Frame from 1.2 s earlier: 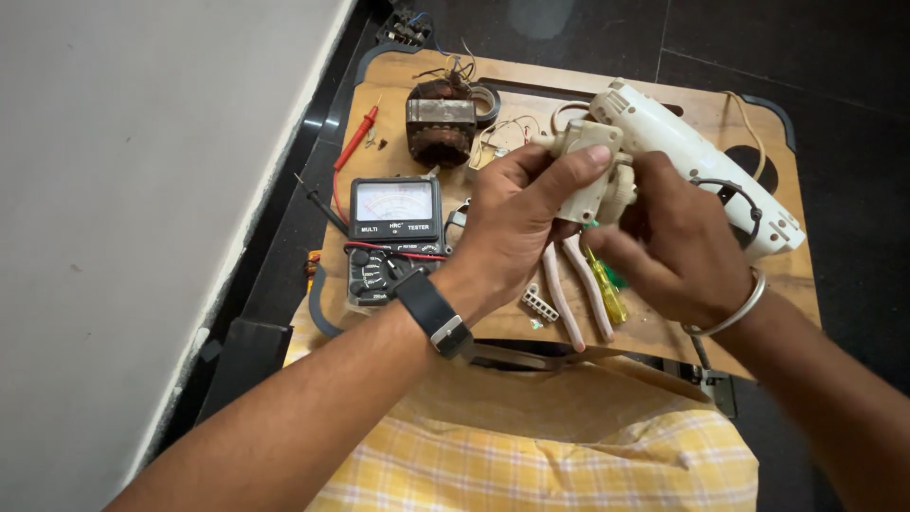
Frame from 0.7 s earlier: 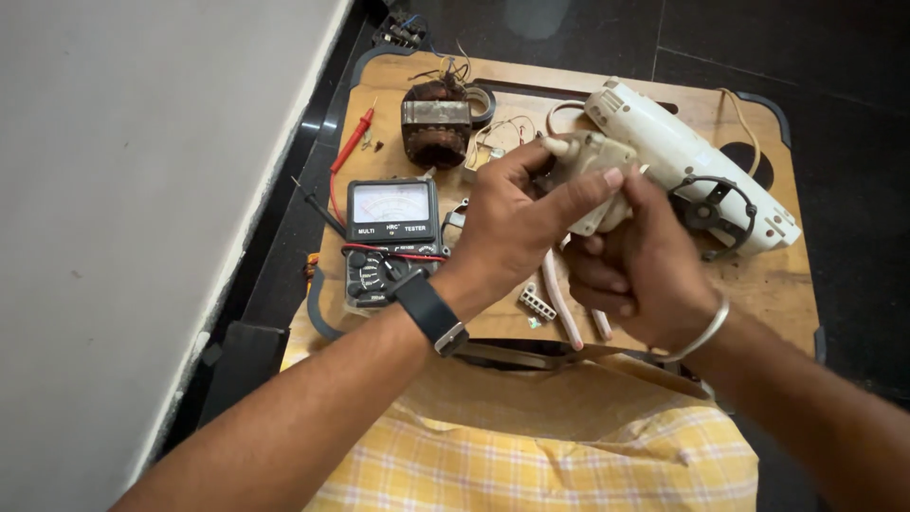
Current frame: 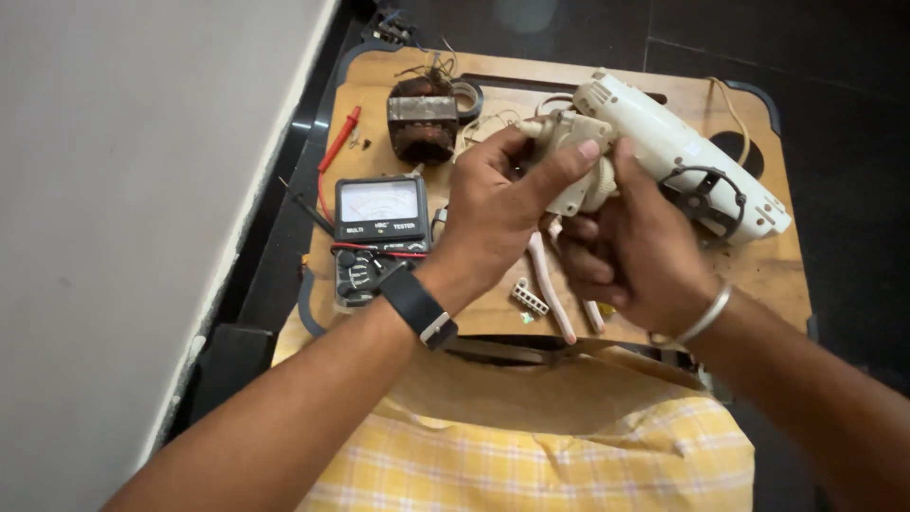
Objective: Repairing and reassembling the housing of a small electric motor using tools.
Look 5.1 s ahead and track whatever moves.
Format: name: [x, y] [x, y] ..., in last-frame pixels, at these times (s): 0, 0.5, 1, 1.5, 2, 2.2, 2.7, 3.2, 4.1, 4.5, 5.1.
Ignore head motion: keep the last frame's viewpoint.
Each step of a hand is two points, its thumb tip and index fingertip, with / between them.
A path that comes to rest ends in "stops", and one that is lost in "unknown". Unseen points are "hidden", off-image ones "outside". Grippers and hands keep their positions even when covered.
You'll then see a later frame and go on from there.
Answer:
cream plastic gearbox housing with shaft: [577, 161] [558, 208] [557, 203] [569, 191] [568, 186] [582, 184] [575, 174] [583, 178] [574, 170] stops
left hand: [581, 151]/[584, 152] [565, 229]/[546, 208] [562, 227]/[556, 166] [597, 216]/[577, 159] [593, 226]/[583, 152] [608, 231]/[569, 89] [598, 221]/[540, 81] [608, 223]/[549, 95] [602, 213]/[538, 81] [609, 224]/[546, 89] [604, 211]/[536, 84]
right hand: [639, 157]/[580, 227] [597, 215]/[597, 172] [593, 179]/[596, 225] [607, 164]/[595, 214] [612, 189]/[605, 198] [640, 176]/[623, 210] [641, 166]/[614, 216] [645, 157]/[633, 210] [648, 159]/[631, 168] [630, 141]/[621, 207] [663, 147]/[620, 181]

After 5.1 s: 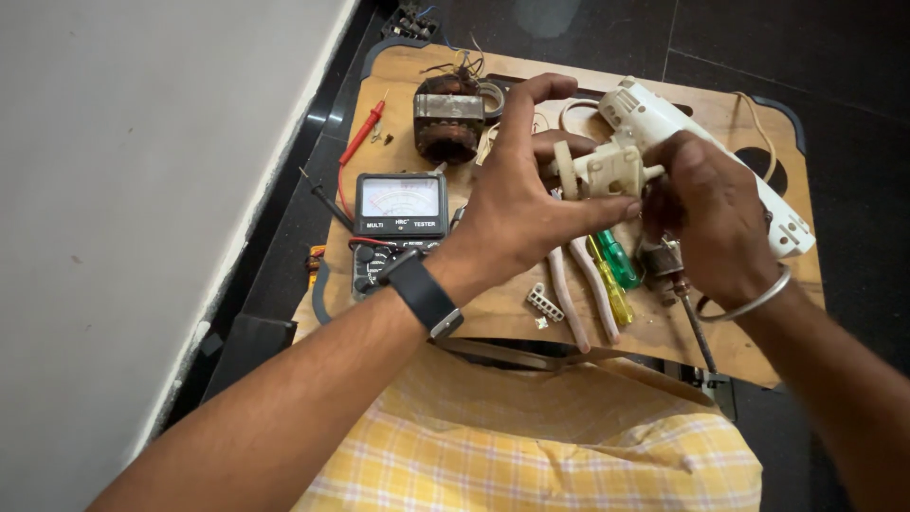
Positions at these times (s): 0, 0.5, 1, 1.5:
right hand: [692, 150]/[645, 183] [664, 155]/[651, 180] [660, 151]/[646, 213] [682, 148]/[654, 206]

